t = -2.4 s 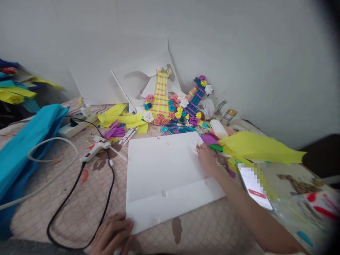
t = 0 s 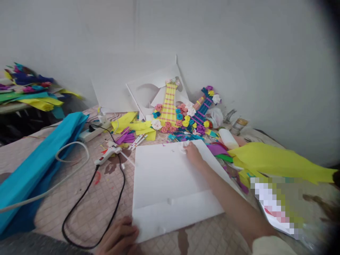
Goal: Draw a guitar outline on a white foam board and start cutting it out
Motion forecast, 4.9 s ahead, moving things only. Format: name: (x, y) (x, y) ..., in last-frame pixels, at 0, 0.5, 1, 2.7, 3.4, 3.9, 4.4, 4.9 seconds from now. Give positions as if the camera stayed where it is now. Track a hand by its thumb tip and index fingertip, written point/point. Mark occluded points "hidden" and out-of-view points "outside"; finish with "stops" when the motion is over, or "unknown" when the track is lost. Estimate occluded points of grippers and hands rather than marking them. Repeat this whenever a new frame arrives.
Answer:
white foam board: (175, 186) (175, 186) (175, 186) (183, 190) (224, 73) (190, 185) (188, 151) (184, 176)
crumpled white tissue: (185, 146) (143, 147) (169, 216) (129, 119) stops
right hand: (183, 150)/(184, 148) (140, 152)/(142, 151) (174, 236)/(167, 230) (235, 233)/(226, 221) (264, 192)/(269, 173) (238, 204)/(233, 191) (219, 184)/(232, 167) (250, 212)/(236, 201)

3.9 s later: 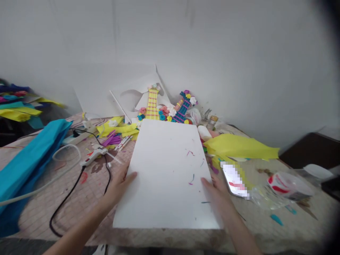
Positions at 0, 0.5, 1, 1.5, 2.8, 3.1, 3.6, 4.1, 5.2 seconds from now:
white foam board: (168, 170) (165, 143) (163, 164) (145, 175) (166, 186) (167, 185) (167, 185) (167, 185) (168, 181)
white marker with olive-green tip: hidden hidden hidden (209, 170) (174, 147) stops
left hand: (138, 170)/(136, 159) (131, 162)/(125, 149) (130, 167)/(125, 157) (115, 192)/(103, 179) (136, 186)/(135, 174) (137, 181)/(137, 174) (141, 162)/(141, 161) (146, 152)/(145, 145) (145, 153)/(144, 146)
right hand: (204, 178)/(202, 171) (191, 166)/(201, 153) (212, 182)/(205, 179) (209, 174)/(209, 174) (175, 145)/(174, 146) (170, 148)/(171, 149) (170, 149)/(170, 150) (172, 149)/(170, 150) (171, 147)/(173, 148)

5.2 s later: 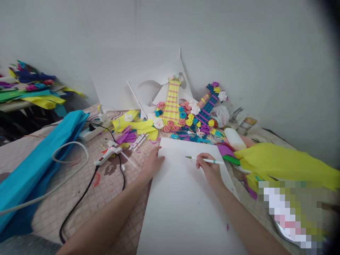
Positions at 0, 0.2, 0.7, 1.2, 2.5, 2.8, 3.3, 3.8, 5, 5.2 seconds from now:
white marker with olive-green tip: (205, 160) (199, 159) (200, 163) (205, 164) (211, 169) (215, 168) (225, 169) (213, 175) (139, 141) (140, 140)
small white marker cap: (123, 167) (123, 167) (123, 167) (124, 170) (167, 168) (164, 168) (170, 170) (175, 176) hidden hidden
left hand: (163, 158)/(161, 148) (163, 158)/(161, 148) (152, 162)/(154, 161) (125, 169)/(129, 168) (170, 171)/(165, 166) (168, 171)/(165, 159) (168, 173)/(168, 170) (175, 181)/(175, 175) (142, 142)/(140, 138) (145, 143)/(142, 140)
right hand: (198, 158)/(199, 158) (194, 157)/(194, 159) (195, 160)/(193, 159) (197, 160)/(196, 161) (200, 165)/(197, 169) (206, 162)/(203, 167) (209, 165)/(209, 167) (197, 175)/(198, 175) (193, 164)/(194, 173) (195, 162)/(192, 167)

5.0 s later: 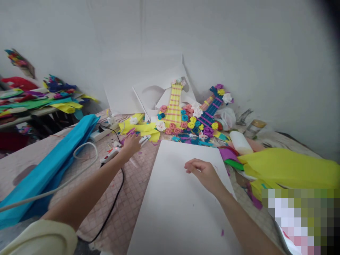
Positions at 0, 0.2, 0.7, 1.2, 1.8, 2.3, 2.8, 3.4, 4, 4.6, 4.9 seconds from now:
white marker with teal tip and orange band: (144, 142) (143, 143) (178, 166) (202, 175) (240, 163) (210, 161) (202, 157) (189, 149) (188, 150) stops
small white marker cap: hidden hidden (185, 151) (176, 178) (159, 178) (142, 141) hidden hidden hidden hidden hidden
left hand: (144, 144)/(142, 140) (146, 145)/(144, 141) (176, 170)/(172, 176) (180, 182)/(180, 183) (163, 174)/(153, 189) (149, 148)/(146, 146) (161, 152)/(161, 152) (161, 154)/(161, 154) stops
right hand: (186, 165)/(188, 174) (188, 163)/(186, 169) (186, 170)/(182, 168) (196, 163)/(190, 171) (230, 154)/(230, 167) (207, 154)/(205, 160) (200, 155)/(199, 157) (191, 152)/(191, 153) (189, 153)/(189, 155) (189, 155)/(189, 157) (189, 156)/(188, 158)

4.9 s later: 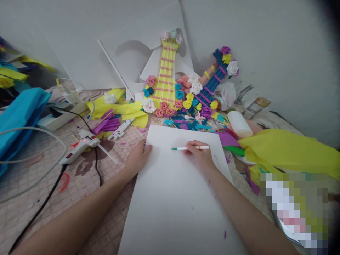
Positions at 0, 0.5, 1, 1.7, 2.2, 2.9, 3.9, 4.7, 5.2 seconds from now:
white marker with teal tip and orange band: (190, 148) (190, 149) (192, 144) (196, 153) (192, 154) (191, 159) (192, 159) (191, 164) (194, 166)
right hand: (187, 146)/(186, 149) (187, 147)/(186, 150) (192, 142)/(191, 144) (196, 151)/(196, 152) (195, 153)/(192, 155) (194, 157)/(192, 159) (195, 157)/(193, 159) (194, 161)/(192, 164) (197, 163)/(196, 164)

